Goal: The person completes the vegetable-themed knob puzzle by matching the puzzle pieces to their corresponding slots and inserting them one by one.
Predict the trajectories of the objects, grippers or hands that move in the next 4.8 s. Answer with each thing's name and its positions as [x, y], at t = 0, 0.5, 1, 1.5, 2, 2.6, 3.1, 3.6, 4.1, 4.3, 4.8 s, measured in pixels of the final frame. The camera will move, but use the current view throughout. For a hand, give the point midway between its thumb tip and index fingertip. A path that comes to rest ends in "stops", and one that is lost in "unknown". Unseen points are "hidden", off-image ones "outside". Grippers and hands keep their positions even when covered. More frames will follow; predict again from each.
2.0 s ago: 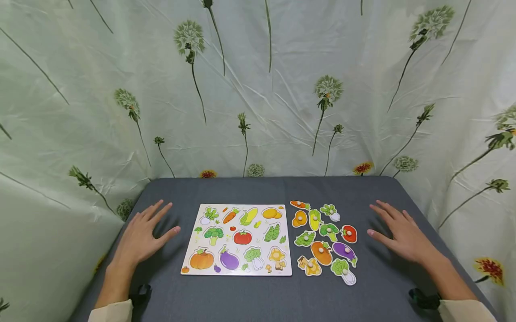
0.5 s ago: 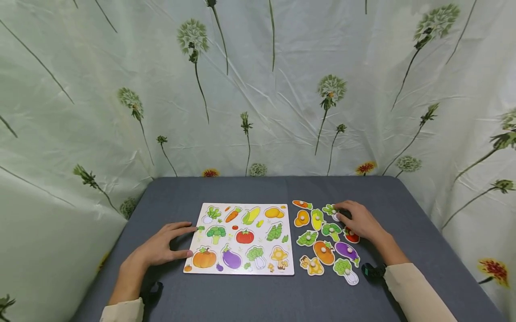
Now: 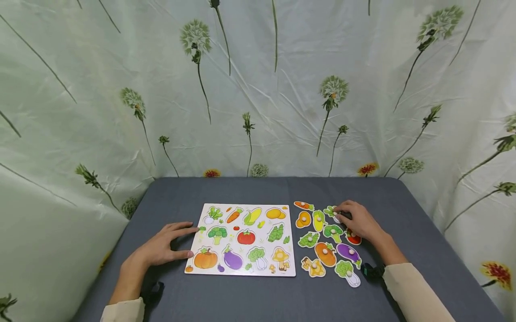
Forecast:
white radish puzzle piece with green leaves: [332, 213] [331, 211] [317, 207] [291, 198] [262, 200] [237, 207] [222, 213] [211, 215] stops
right hand: [334, 215] [333, 213] [318, 209] [291, 201] [262, 203] [235, 209] [220, 214] [208, 216] stops

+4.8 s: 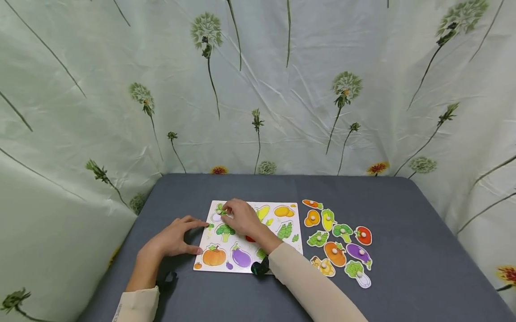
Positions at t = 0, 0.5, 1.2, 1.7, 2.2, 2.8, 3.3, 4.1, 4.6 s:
orange carrot puzzle piece: [312, 204] [312, 204] [312, 204] [312, 204] [311, 202] [311, 202] [313, 199] [297, 195] [279, 195]
right hand: [219, 216] [244, 211] [296, 205] [312, 206] [311, 206] [310, 205] [312, 201] [295, 197] [276, 198]

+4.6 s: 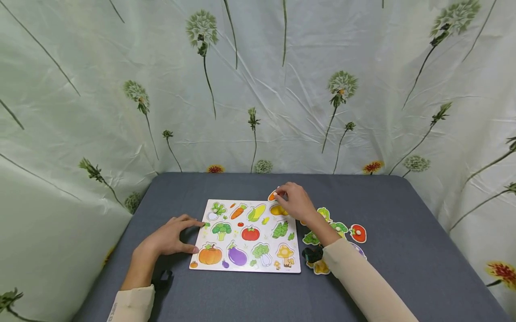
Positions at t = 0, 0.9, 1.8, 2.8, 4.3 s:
orange carrot puzzle piece: [275, 194] [247, 203] [237, 213] stops
right hand: [272, 197] [245, 205] [234, 213] [238, 210] [298, 206]

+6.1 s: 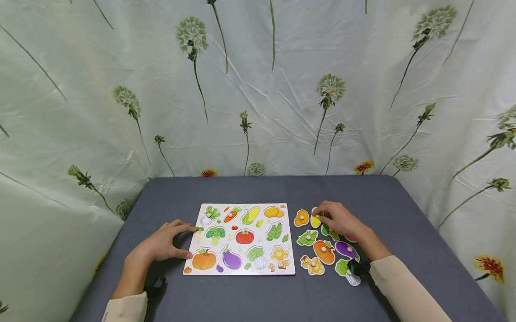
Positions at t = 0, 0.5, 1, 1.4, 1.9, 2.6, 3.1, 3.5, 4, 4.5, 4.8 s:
yellow corn puzzle piece: [316, 218] [312, 213] [310, 209] [300, 207] [283, 206] [259, 211] [250, 216] stops
right hand: [314, 218] [313, 214] [308, 212] [298, 210] [282, 209] [257, 213] [248, 218] [246, 218] [247, 219] [249, 216] [256, 214]

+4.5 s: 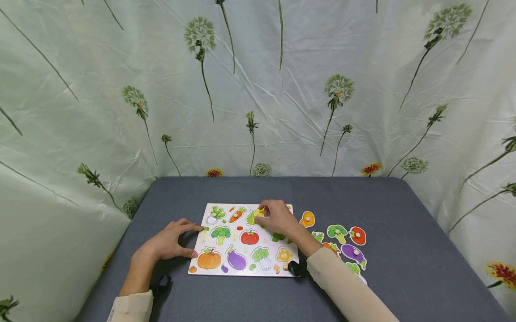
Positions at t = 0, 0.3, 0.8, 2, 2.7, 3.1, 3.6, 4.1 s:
golden potatoes puzzle piece: [307, 219] [307, 219] [307, 219] [307, 219] [308, 218] [307, 215] [306, 211] [299, 207]
right hand: [254, 216] [261, 215] [281, 211] [306, 221] [305, 221] [306, 217] [304, 213] [298, 211]

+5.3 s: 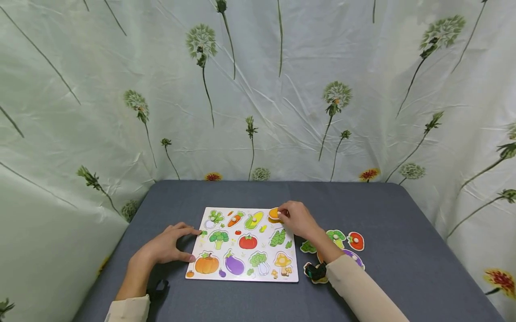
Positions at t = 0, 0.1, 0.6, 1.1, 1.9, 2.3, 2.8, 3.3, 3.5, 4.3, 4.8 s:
right hand: [275, 215] [275, 216] [273, 218] [273, 219] [273, 219] [275, 219] [286, 220] [304, 222] [313, 224] [331, 236] [333, 240]

